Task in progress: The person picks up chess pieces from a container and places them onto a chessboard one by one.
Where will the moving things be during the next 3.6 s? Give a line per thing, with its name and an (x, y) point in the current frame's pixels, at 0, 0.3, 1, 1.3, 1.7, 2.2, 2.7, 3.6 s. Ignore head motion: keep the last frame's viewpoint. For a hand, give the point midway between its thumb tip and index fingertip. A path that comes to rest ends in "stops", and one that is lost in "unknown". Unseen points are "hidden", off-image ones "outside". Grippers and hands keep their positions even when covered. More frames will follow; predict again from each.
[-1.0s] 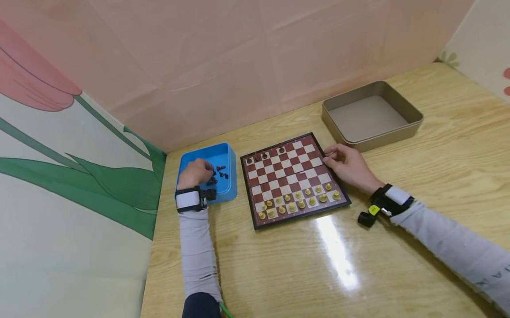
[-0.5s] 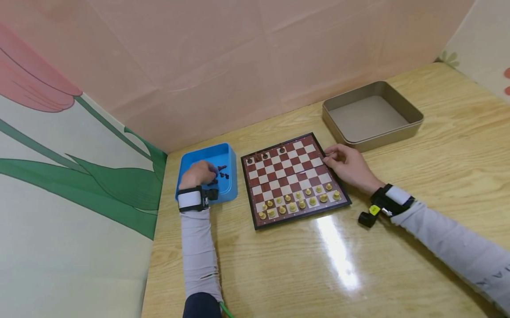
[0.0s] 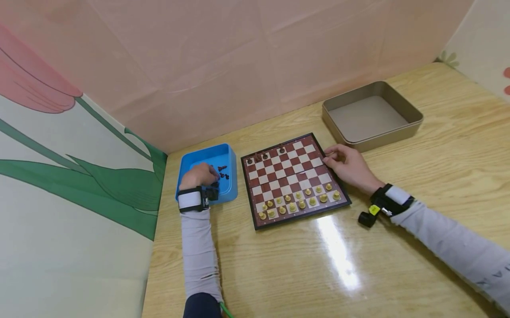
tall dark chess piece: hidden (215, 177) (214, 169) (213, 165) (210, 161) (213, 147) (248, 139) (270, 144)
left hand: (231, 178) (230, 178) (228, 172) (230, 167) (231, 159) (237, 142) (262, 134) (283, 139)

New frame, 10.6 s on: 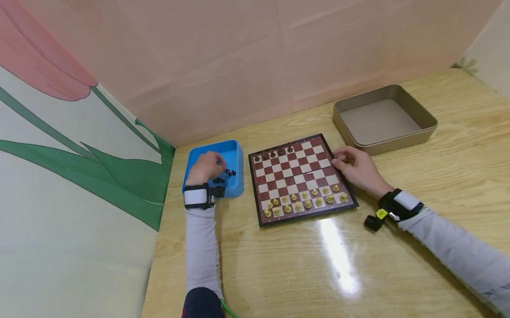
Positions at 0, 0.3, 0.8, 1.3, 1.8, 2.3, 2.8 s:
dark chess bishop: hidden hidden hidden (233, 164) (231, 163) (232, 158) (250, 143)
left hand: (238, 167) (248, 163) (247, 164) (250, 168) (249, 169) (244, 157) (263, 143)

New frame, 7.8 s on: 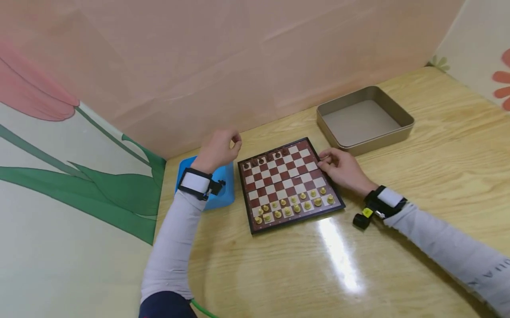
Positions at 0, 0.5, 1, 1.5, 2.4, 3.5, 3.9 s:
dark chess knight: hidden (207, 177) (207, 177) (207, 177) (208, 177) (215, 166) (225, 156)
left hand: (254, 144) (230, 158) (221, 168) (221, 170) (219, 176) (226, 164) (237, 152)

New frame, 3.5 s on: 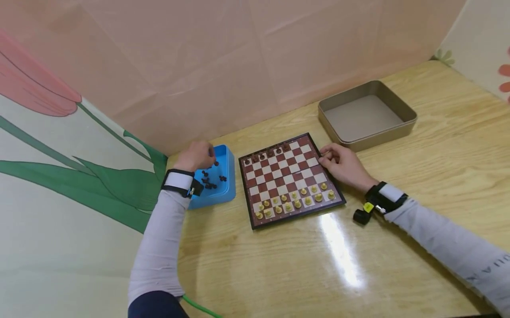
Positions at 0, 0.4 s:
dark chess knight: (216, 163) (225, 152)
left hand: (227, 160) (237, 148)

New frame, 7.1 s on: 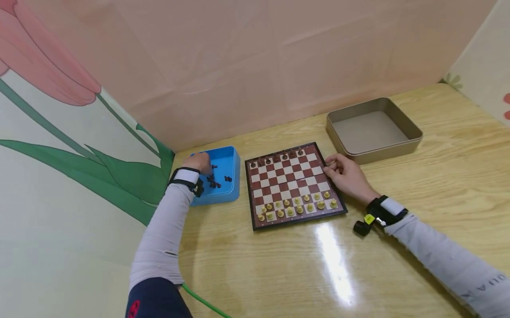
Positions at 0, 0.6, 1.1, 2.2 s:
small dark chess piece: (210, 174) (211, 170) (214, 164) (241, 151)
left hand: (220, 169) (220, 167) (224, 161) (250, 147)

